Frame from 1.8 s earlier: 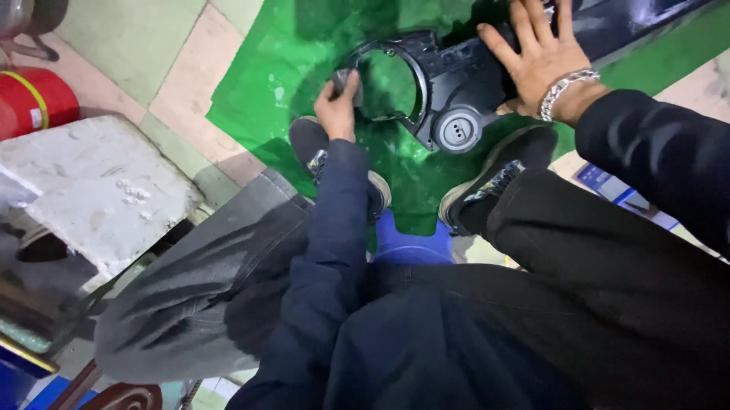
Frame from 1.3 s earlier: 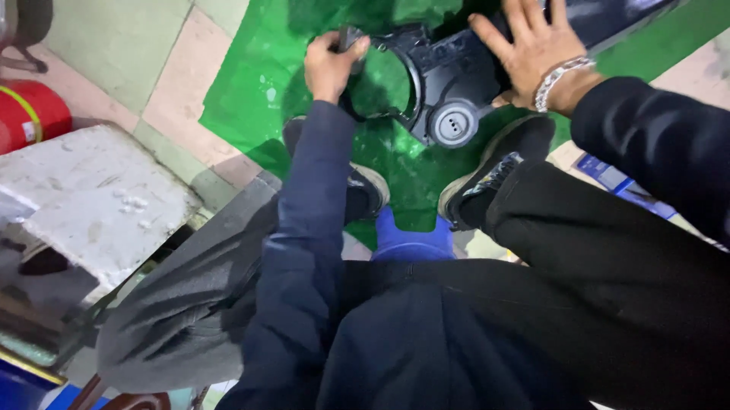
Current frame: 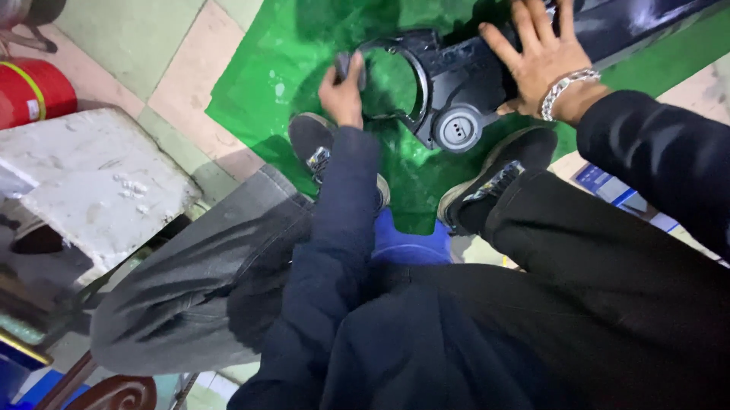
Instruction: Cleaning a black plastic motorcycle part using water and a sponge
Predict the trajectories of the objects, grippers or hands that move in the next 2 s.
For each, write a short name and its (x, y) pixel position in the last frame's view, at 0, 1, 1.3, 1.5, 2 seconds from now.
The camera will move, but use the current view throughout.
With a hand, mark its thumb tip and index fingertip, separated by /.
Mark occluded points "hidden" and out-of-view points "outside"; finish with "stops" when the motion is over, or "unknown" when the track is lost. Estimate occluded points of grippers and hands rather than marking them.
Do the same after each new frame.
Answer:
small grey sanding sponge: (347, 67) (354, 41) (356, 43) (342, 84) (339, 82)
left hand: (354, 63)/(349, 71) (373, 45)/(351, 34) (373, 44)/(356, 38) (353, 77)/(348, 79) (351, 78)/(345, 82)

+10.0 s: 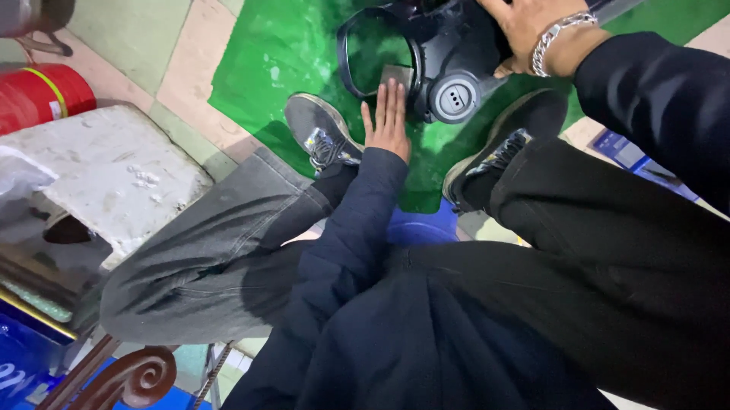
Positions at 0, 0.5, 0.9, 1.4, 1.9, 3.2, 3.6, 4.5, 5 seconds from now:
black plastic motorcycle panel: hidden (511, 25) (514, 22) (526, 20) (522, 19) (523, 17) (517, 21) stops
small grey sanding sponge: (396, 79) (411, 55) (413, 45) (416, 52) (414, 58) (414, 53) (417, 54) (387, 94) (345, 48)
left hand: (397, 134)/(403, 90) (391, 105)/(424, 66) (402, 84)/(421, 48) (405, 107)/(431, 71) (399, 65)/(416, 32) (407, 72)/(418, 37) (428, 94)/(431, 60) (408, 134)/(399, 97) (376, 83)/(349, 52)

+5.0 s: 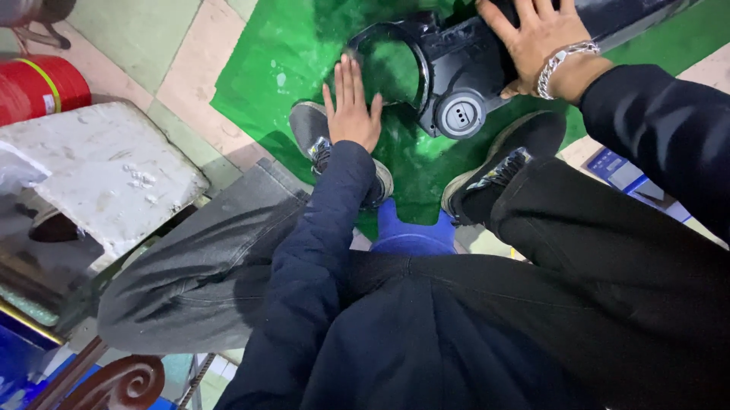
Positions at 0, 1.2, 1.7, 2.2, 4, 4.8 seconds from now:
black plastic motorcycle panel: (513, 44) (543, 27) (525, 41) (515, 43) (576, 22) outside
small grey sanding sponge: (350, 57) hidden outside (358, 26) hidden hidden
right hand: (505, 97)/outside (510, 101)/outside (510, 97)/outside (508, 94)/outside (611, 92)/(642, 7) (562, 39)/(576, 2)

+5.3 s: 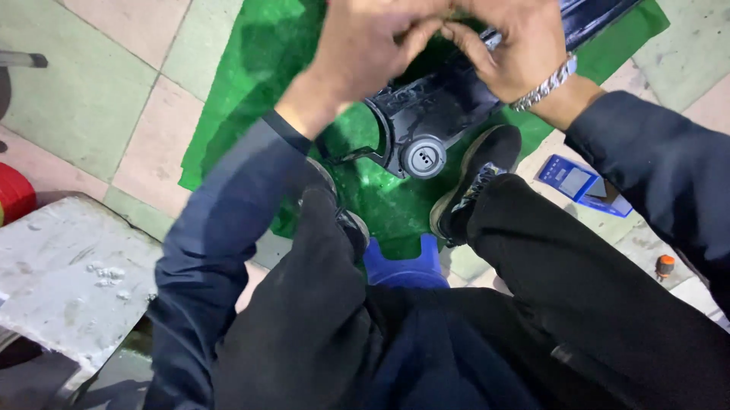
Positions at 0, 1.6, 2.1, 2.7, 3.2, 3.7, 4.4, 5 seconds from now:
black plastic motorcycle panel: (473, 82) (509, 58) (465, 59) (501, 71) (561, 18) (549, 11) (554, 19) (543, 21)
small grey sanding sponge: hidden (512, 112) hidden hidden hidden (457, 30) hidden hidden
left hand: (441, 17)/(450, 8) (351, 121)/(324, 98) (353, 114)/(319, 77) (357, 95)/(332, 56) (396, 81)/(370, 56) (390, 71)/(367, 36) (395, 94)/(372, 59) (393, 80)/(371, 49)
right hand: (447, 23)/(448, 10) (527, 114)/(511, 98) unknown

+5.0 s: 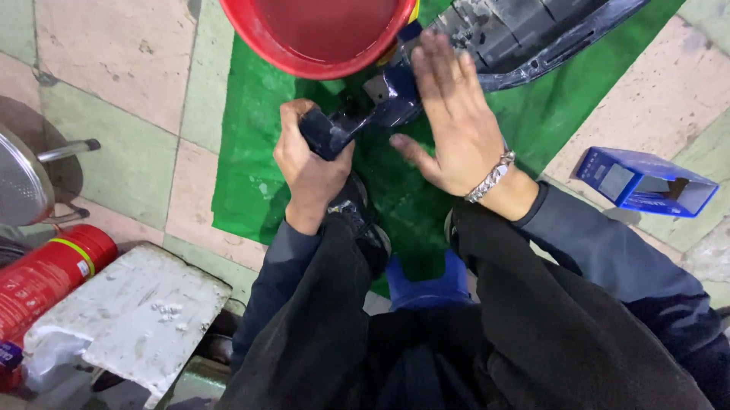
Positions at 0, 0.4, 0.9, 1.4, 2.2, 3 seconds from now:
right hand: (385, 135)/(417, 54) (365, 179)/(397, 88) (379, 125)/(413, 34) (387, 139)/(401, 49) (353, 205)/(359, 111) (376, 135)/(403, 42)

